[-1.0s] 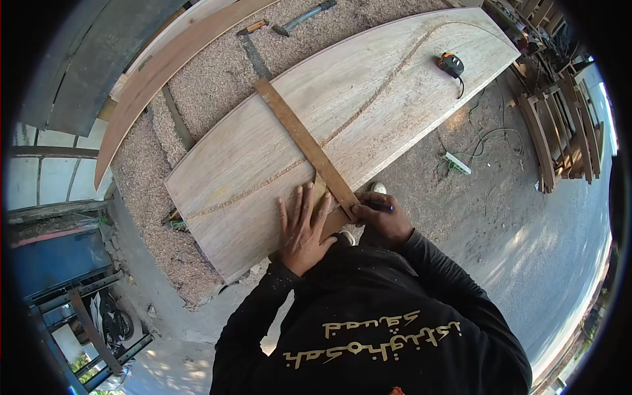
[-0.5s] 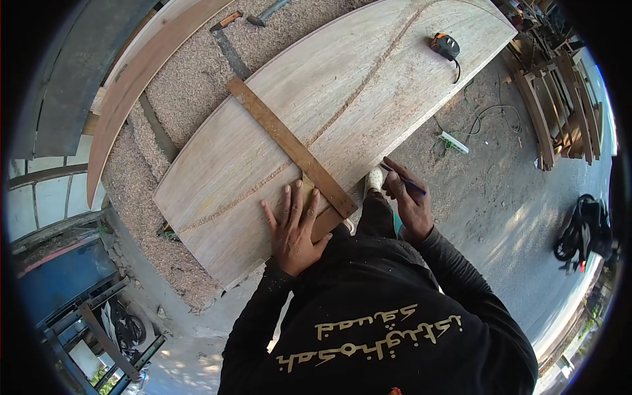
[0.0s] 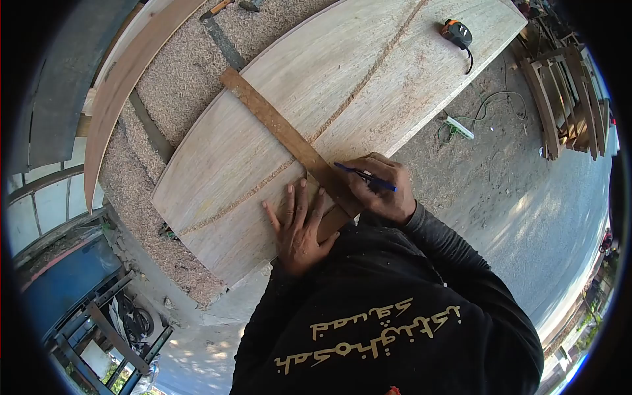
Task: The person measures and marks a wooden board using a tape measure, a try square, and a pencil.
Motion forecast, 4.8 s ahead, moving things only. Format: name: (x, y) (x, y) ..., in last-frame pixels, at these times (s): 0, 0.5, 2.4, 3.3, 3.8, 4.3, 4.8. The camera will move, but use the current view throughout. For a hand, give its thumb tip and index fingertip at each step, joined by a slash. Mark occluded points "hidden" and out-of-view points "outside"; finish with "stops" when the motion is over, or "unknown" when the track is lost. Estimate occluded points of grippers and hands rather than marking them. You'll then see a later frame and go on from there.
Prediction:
wooden try square: (308, 158) (300, 150) hidden (266, 204) (246, 185) (250, 188) (250, 188)
blue pen: (367, 177) (340, 161) (493, 238) (397, 201) (380, 190) (380, 187) (376, 186)
left hand: (337, 233)/(320, 190) (337, 233)/(321, 191) (258, 191)/(241, 179) (257, 219)/(242, 203) (242, 205)/(226, 198) (253, 205)/(234, 200) (255, 202)/(233, 201)
right hand: (356, 181)/(348, 164) (329, 161)/(320, 146) (491, 238)/(492, 230) (378, 197)/(376, 203) (366, 187)/(368, 199) (366, 188)/(367, 198) (361, 185)/(363, 197)

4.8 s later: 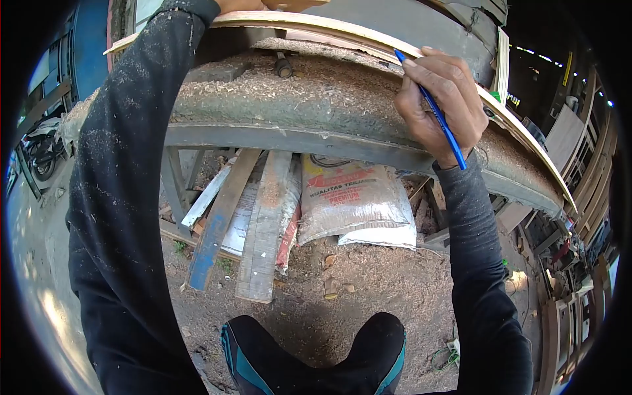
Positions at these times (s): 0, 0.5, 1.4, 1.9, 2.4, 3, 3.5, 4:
wooden try square: (291, 4) (286, 20) (277, 50) (274, 30) (284, 71) (305, 22) stops
blue pen: (433, 107) (426, 104) (537, 67) (547, 127) (451, 48) hidden hidden hidden
black and orange tape measure: (534, 132) (534, 132) (534, 132) (526, 140) (432, 75) (403, 73) stops
left hand: (271, 14)/(265, 3) (273, 13)/(267, 3) (284, 8)/outside outside outside outside (574, 91)/(567, 84) (563, 118)/(558, 113)
right hand: (410, 75)/(408, 65) (407, 70)/(403, 61) (505, 57)/(504, 34) (534, 129)/(538, 122) (440, 43)/(446, 41) unknown

